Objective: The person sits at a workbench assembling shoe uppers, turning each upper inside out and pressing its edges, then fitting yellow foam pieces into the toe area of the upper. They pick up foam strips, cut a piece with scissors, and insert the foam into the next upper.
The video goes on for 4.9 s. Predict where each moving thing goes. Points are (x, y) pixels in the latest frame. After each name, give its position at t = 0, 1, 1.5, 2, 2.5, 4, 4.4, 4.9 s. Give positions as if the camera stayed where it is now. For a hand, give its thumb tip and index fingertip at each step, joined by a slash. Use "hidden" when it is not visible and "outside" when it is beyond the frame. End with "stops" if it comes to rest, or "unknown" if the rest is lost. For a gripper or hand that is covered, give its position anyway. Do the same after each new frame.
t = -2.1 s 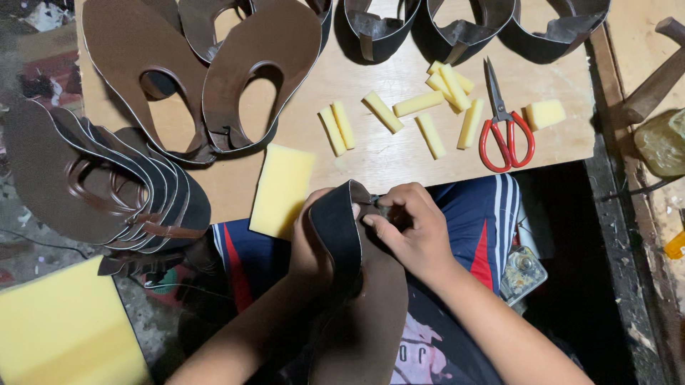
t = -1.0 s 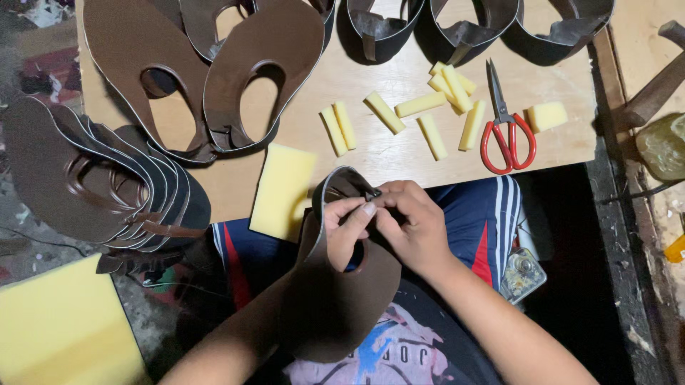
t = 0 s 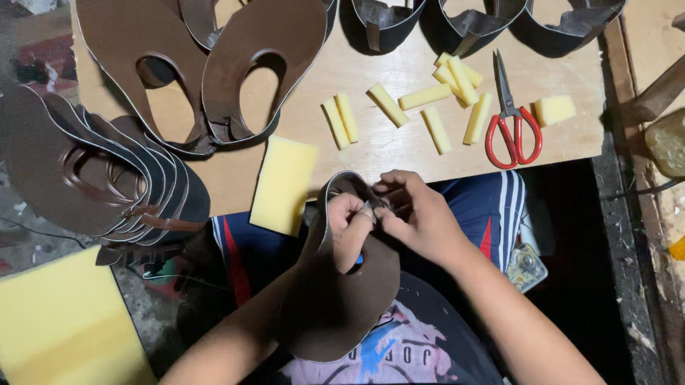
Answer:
black shoe upper with brown lining: (337, 287) (333, 300) (344, 273) (353, 290) (349, 293) (366, 292) (364, 287) (374, 292)
left hand: (369, 213)/(369, 218) (373, 231)/(374, 220) (370, 219)/(370, 208) (359, 213)/(359, 207) (361, 220)/(360, 196) (359, 218)/(376, 212) (349, 212)/(366, 211) (367, 221)/(373, 217)
right hand: (382, 213)/(388, 187) (381, 228)/(377, 212) (385, 219)/(381, 214) (381, 231)/(391, 218) (375, 232)/(388, 213) (383, 225)/(386, 212) (382, 227)/(395, 214) (380, 227)/(389, 217)

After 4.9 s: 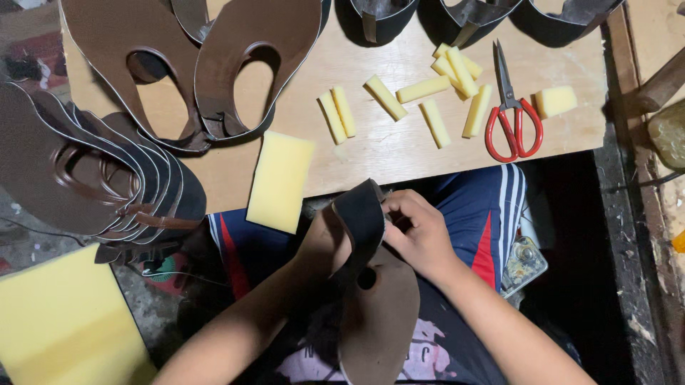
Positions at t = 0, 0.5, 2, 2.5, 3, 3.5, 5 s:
black shoe upper with brown lining: (372, 289) (385, 268) (395, 84) (426, 162) (479, 138) (427, 137) (384, 158)
left hand: (365, 217)/(372, 213) (364, 220)/(374, 207) (367, 210)/(377, 195) (362, 181)/(353, 158) (381, 239)/(384, 173) (392, 247)/(386, 220) (357, 216)/(370, 192)
right hand: (378, 223)/(388, 213) (382, 223)/(385, 205) (411, 184)/(418, 167) (396, 169)/(400, 161) (403, 184)/(392, 178) (435, 216)/(405, 184) (375, 275)/(381, 241)

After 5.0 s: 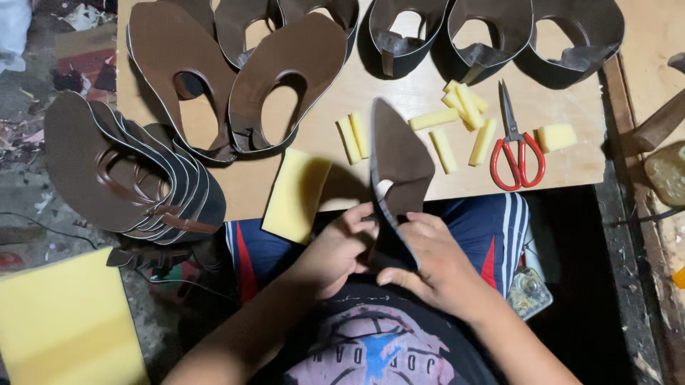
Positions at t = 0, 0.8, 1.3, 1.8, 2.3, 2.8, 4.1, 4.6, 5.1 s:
black shoe upper with brown lining: (396, 176) (372, 289) (368, 256) (407, 168) (261, 104) (65, 147) (78, 184) (81, 181) (231, 148)
stack of nested shoe uppers: (137, 171) (137, 171) (137, 171) (137, 171) (137, 171) (137, 171) (124, 180) (164, 180) (268, 175)
left hand: (368, 230)/(381, 208) (355, 223)/(349, 203) (371, 236)/(373, 199) (356, 208)/(363, 188) (219, 190)/(186, 177) (97, 208)/(73, 199) (207, 214)/(178, 216) (264, 255)/(255, 238) (307, 265)/(309, 243)
right hand: (383, 284)/(389, 252) (390, 227)/(391, 221) (385, 217)/(387, 213) (405, 196)/(413, 207) (387, 227)/(386, 203) (429, 220)/(428, 206) (442, 224)/(447, 215) (387, 232)/(390, 197) (332, 262)/(319, 210)

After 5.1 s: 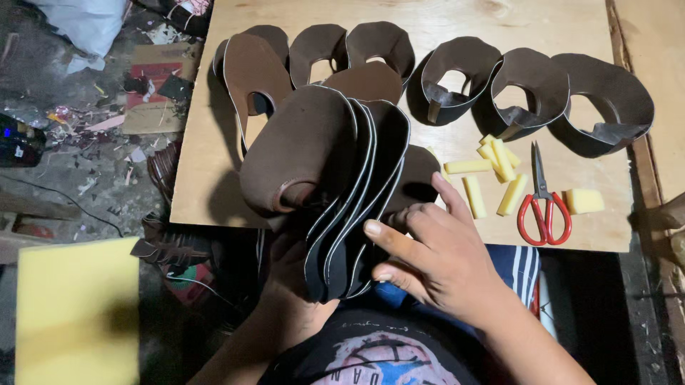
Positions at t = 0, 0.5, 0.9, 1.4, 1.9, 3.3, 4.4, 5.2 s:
black shoe upper with brown lining: (300, 160) (310, 171) (23, 194) (283, 127) hidden hidden hidden hidden
stack of nested shoe uppers: (332, 187) (336, 193) (124, 182) (338, 147) (532, 136) (682, 68) stops
small rectangular yellow foam sheet: (331, 218) (331, 218) (331, 218) (331, 218) (331, 218) (354, 201) (334, 176) (334, 176)
black shoe upper with dark brown lining: (265, 35) (265, 35) (265, 35) (265, 35) (265, 35) (265, 35) (265, 35) (238, 34)
left hand: (344, 277)/(353, 255) (337, 283)/(349, 254) (281, 261)/(273, 251) (353, 268)/(350, 232) (475, 273)/(483, 255) (345, 252)/(332, 208) (273, 174)/(244, 161) (209, 49)/(216, 49)
right hand: (376, 274)/(375, 224) (378, 291)/(403, 230) (381, 277)/(387, 240) (376, 326)/(426, 207) (515, 206)/(489, 199) (435, 249)/(428, 242) (447, 255)/(446, 246) (442, 252)/(448, 244)

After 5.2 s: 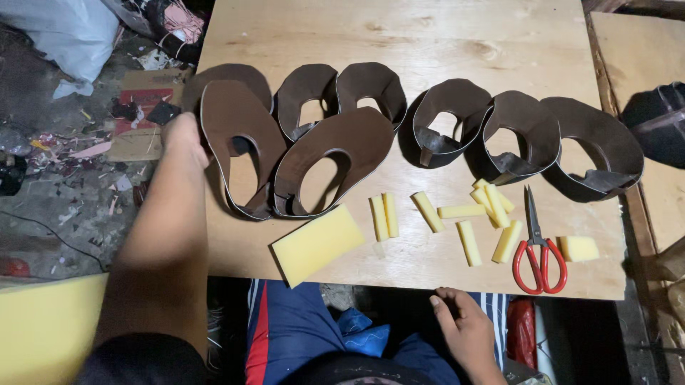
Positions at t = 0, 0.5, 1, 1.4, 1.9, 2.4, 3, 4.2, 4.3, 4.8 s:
black shoe upper with dark brown lining: (227, 77) (151, 136) (406, 288) (363, 216) (318, 224) (428, 331) (418, 337) (410, 332) (407, 329) (270, 241)
red-handled scissors: (536, 242) (536, 242) (536, 242) (535, 241) (450, 310) (390, 274) (383, 281) (379, 279) (378, 279) (502, 269)
left hand: (195, 96)/(202, 95) (239, 192)/(195, 149) (365, 308)/(358, 273) (344, 272)/(351, 243) (348, 256)/(343, 249) (382, 281)/(369, 279) (382, 284)/(350, 279) (371, 280)/(359, 278) (371, 279)/(359, 275) (334, 272)/(307, 257)
right hand: (436, 301)/(442, 292) (429, 302)/(429, 285) (432, 300)/(435, 282) (526, 269)/(548, 266) (451, 339)/(450, 315) (421, 369)/(416, 336) (408, 368)/(403, 337) (411, 368)/(407, 343) (406, 367)/(403, 343) (509, 293)/(525, 280)

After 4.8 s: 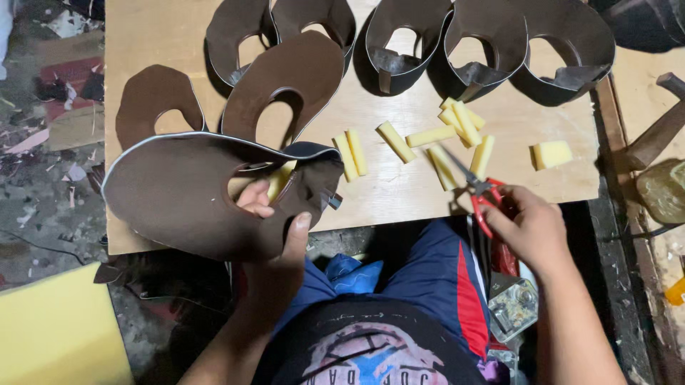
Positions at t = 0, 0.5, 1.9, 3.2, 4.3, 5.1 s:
black shoe upper with dark brown lining: (219, 198) (254, 206) (307, 290) (310, 289) (303, 238) (333, 247)
red-handled scissors: (476, 187) (511, 154) stops
yellow foam strip: (395, 141) (395, 141) (395, 141) (395, 141) (369, 204) hidden
left hand: (301, 220)/(267, 208) (346, 245)/(304, 224) (364, 243)/(353, 245) (359, 250)/(358, 246) (350, 205)/(348, 184) (354, 220)/(355, 198)
right hand: (485, 210)/(500, 195) (488, 178)/(503, 162) (383, 241)/(377, 232) (378, 240)/(369, 220) (376, 212)/(381, 210) (354, 200)/(362, 198)

